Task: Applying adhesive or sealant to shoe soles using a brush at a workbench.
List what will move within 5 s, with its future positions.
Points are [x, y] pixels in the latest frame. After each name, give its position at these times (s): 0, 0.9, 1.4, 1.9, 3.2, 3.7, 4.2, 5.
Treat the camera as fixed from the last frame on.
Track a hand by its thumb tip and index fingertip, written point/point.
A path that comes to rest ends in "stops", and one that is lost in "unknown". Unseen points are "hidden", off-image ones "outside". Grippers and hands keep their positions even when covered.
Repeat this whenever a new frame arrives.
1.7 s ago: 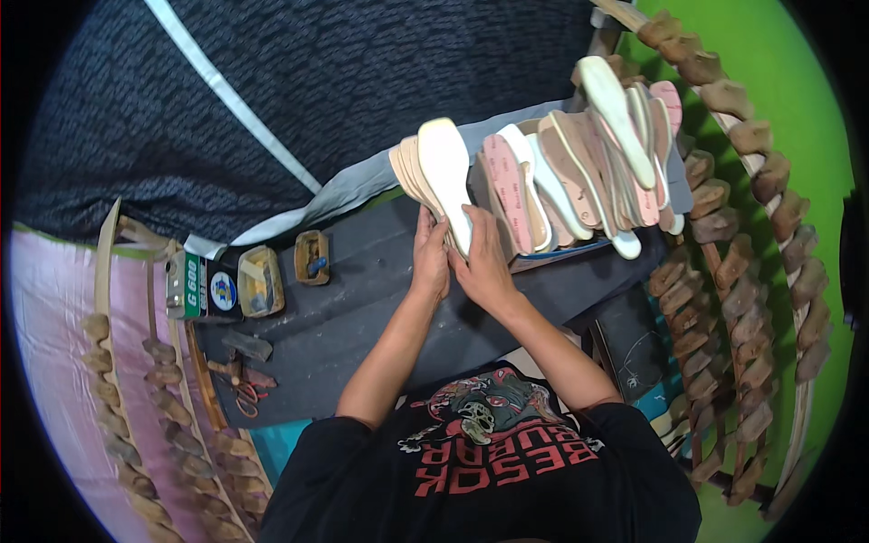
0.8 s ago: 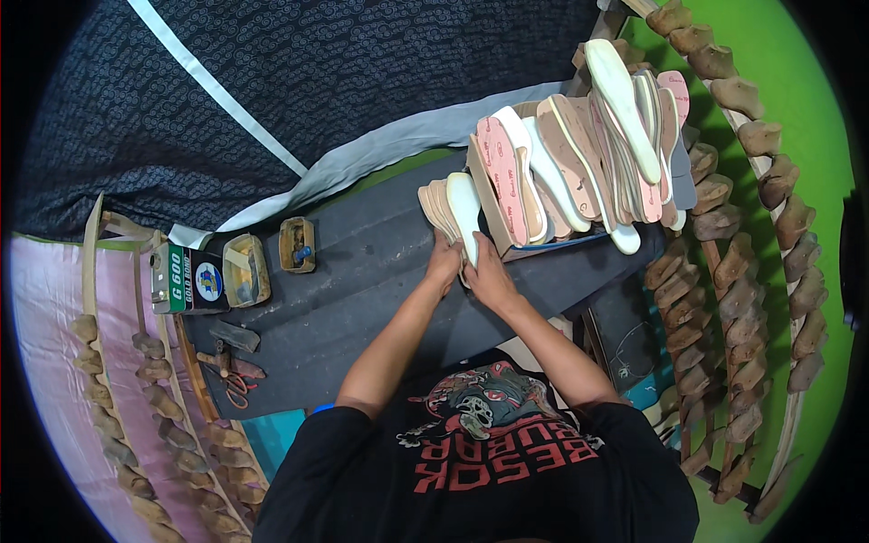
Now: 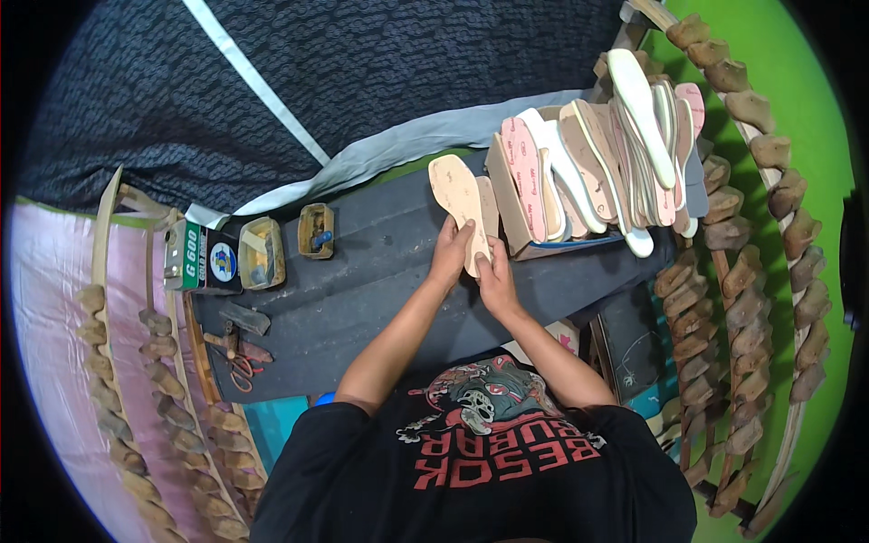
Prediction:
beige insole: [463, 209] [362, 318] [356, 311] [353, 306] [357, 300] [357, 298] [358, 297] [399, 296]
blue-handled glue brush: [320, 238] [320, 238] [320, 234] [329, 239] [334, 241] [340, 235] [344, 234] [379, 242]
left hand: [466, 222]/[465, 207] [353, 329]/[370, 312] [348, 325]/[367, 311] [344, 318]/[364, 305] [349, 312]/[368, 299] [349, 311]/[365, 296] [351, 310]/[366, 295] [388, 307]/[400, 290]
right hand: [479, 255]/[481, 240] [345, 260]/[351, 233] [326, 236]/[324, 223] [336, 241]/[335, 231] [342, 244]/[342, 233] [348, 234]/[349, 225] [349, 231]/[350, 225] [384, 238]/[388, 231]

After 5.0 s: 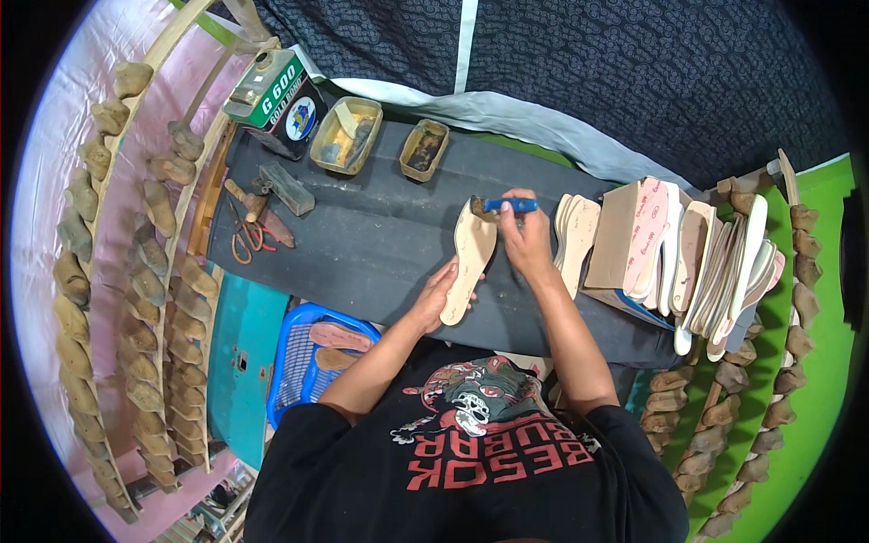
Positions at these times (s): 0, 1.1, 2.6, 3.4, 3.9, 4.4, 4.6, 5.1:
blue-handled glue brush: [504, 205] [514, 204] [504, 226] [501, 236] [500, 213] [488, 192] [500, 201] [515, 208]
left hand: [457, 264]/[469, 254] [468, 270]/[480, 256] [470, 270]/[472, 249] [460, 265]/[465, 243] [463, 271]/[468, 247] [447, 265]/[454, 242] [449, 264]/[458, 242] [457, 268]/[467, 246]
right hand: [507, 204]/[510, 199] [514, 202]/[517, 196] [499, 230]/[502, 223] [495, 248]/[495, 237] [490, 224]/[493, 215] [482, 200]/[483, 193] [494, 205]/[495, 201] [510, 211]/[512, 206]

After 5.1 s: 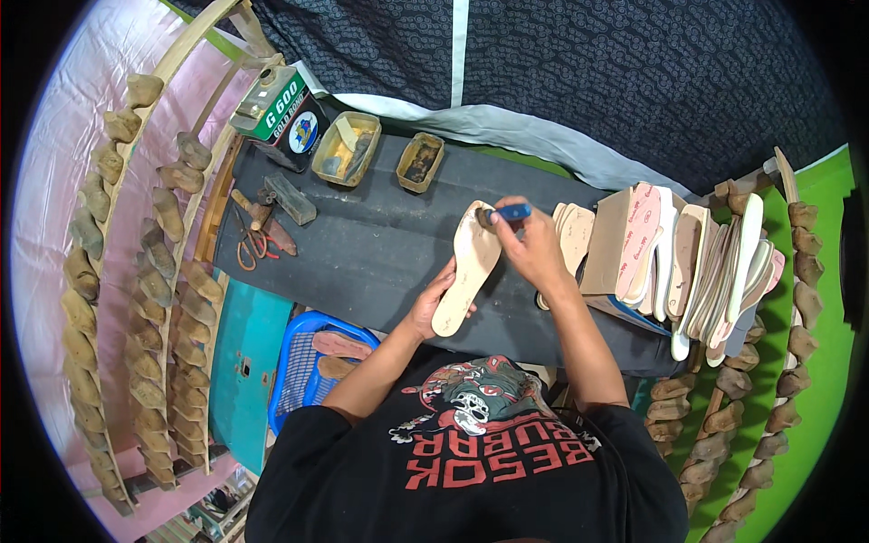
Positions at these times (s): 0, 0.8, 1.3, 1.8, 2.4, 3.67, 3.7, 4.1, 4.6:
beige insole: [470, 267] [460, 268] [421, 259] [402, 250] [412, 241] [447, 260] [447, 260] [439, 258] [443, 251]
blue-handled glue brush: [504, 214] [474, 237] [448, 187] [433, 159] [453, 155] [484, 196] [488, 194] [491, 206] [488, 212]
left hand: [451, 276]/[462, 255] [444, 274]/[454, 252] [403, 272]/[413, 251] [383, 265]/[396, 244] [391, 254]/[406, 237] [430, 273]/[440, 252] [430, 274]/[440, 252] [422, 271]/[431, 248] [424, 265]/[434, 242]
right hand: [499, 218]/[501, 213] [474, 241]/[473, 229] [443, 192]/[447, 188] [428, 162]/[434, 161] [446, 155]/[450, 155] [480, 196]/[484, 190] [483, 195]/[487, 190] [486, 207]/[490, 201] [483, 216]/[488, 205]

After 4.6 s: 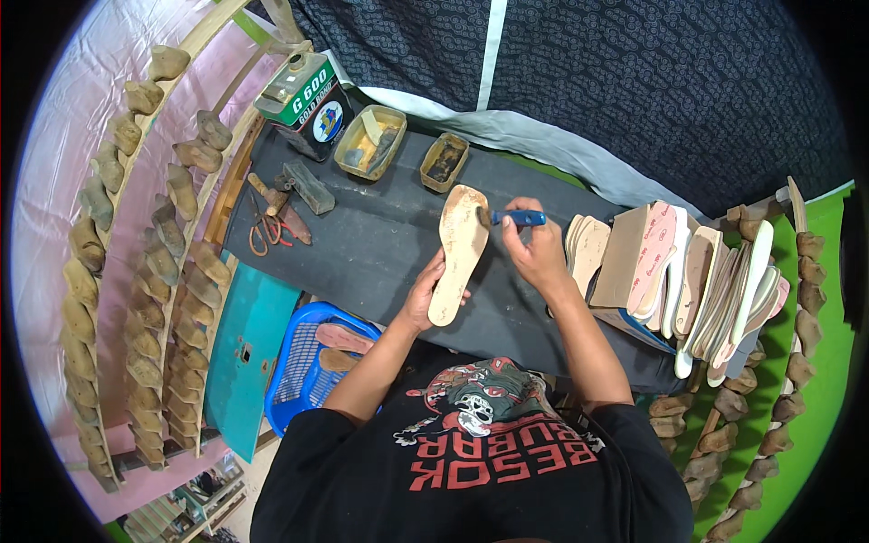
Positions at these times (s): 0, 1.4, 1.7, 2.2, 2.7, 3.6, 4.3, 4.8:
beige insole: [460, 252] [473, 262] [473, 263] [475, 264] [474, 267] [471, 269] [471, 268] [476, 273]
blue-handled glue brush: [512, 217] [513, 250] [514, 245] [519, 236] [514, 245] [503, 250] [500, 246] [510, 248]
left hand: [441, 265]/[452, 243] [455, 273]/[465, 253] [454, 275]/[463, 254] [456, 275]/[465, 255] [456, 277]/[466, 256] [454, 278]/[462, 255] [455, 278]/[465, 254] [459, 282]/[469, 258]
right hand: [507, 222]/[512, 211] [508, 258]/[512, 245] [510, 253]/[514, 237] [517, 241]/[522, 230] [510, 251]/[513, 238] [501, 258]/[503, 244] [495, 256]/[500, 240] [508, 247]/[512, 238]

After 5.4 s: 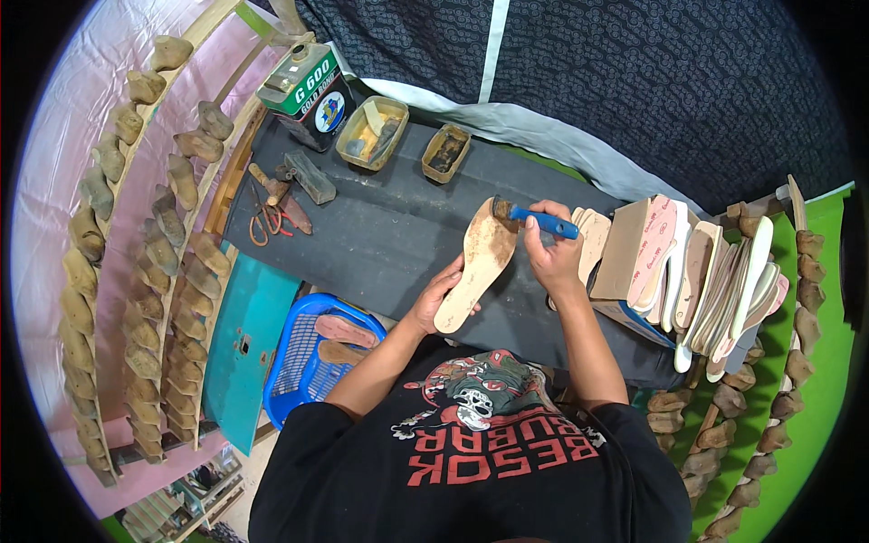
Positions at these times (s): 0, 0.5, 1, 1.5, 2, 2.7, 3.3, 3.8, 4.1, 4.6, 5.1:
beige insole: [479, 263] [478, 258] [476, 254] [470, 247] [469, 249] [465, 248] [414, 230] [411, 222] [416, 218] [434, 214] [456, 234]
blue-handled glue brush: [535, 219] [542, 225] [527, 235] [535, 236] [531, 236] [529, 233] [482, 166] [465, 159] [474, 154] [486, 185] [520, 206]
right hand: [529, 221]/[534, 210] [535, 225]/[541, 216] [523, 236]/[529, 227] [530, 237]/[534, 227] [527, 237]/[531, 226] [520, 235]/[526, 228] [476, 167]/[481, 161] [458, 159]/[464, 157] [466, 154]/[473, 152] [483, 184]/[484, 180] [523, 203]/[522, 195]

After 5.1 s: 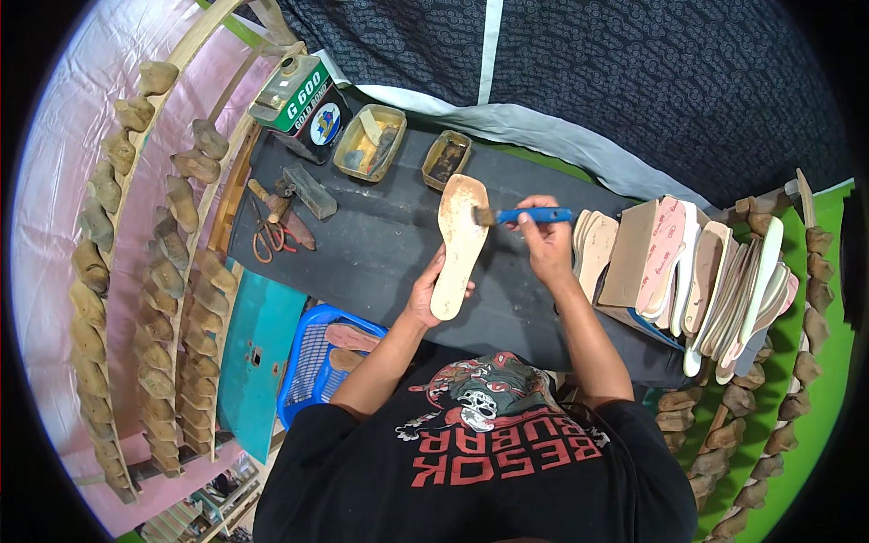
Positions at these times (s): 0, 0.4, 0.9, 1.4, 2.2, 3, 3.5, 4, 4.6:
beige insole: [460, 244] [475, 258] [486, 258] [485, 250] [477, 255] [488, 259] stops
blue-handled glue brush: [524, 216] [530, 233] [536, 237] [550, 230] [541, 225] [530, 221] [527, 228] [529, 224] [525, 251]
left hand: [439, 257]/[455, 241] [451, 274]/[471, 252] [463, 272]/[482, 249] [462, 265]/[479, 244] [455, 269]/[472, 250] [464, 272]/[481, 249] stops
right hand: [527, 213]/[527, 204] [538, 228]/[532, 221] [544, 235]/[536, 230] [554, 228]/[549, 222] [546, 223]/[543, 218] [535, 220]/[529, 215] [526, 232]/[528, 222] [526, 229]/[528, 218] [525, 253]/[525, 248]

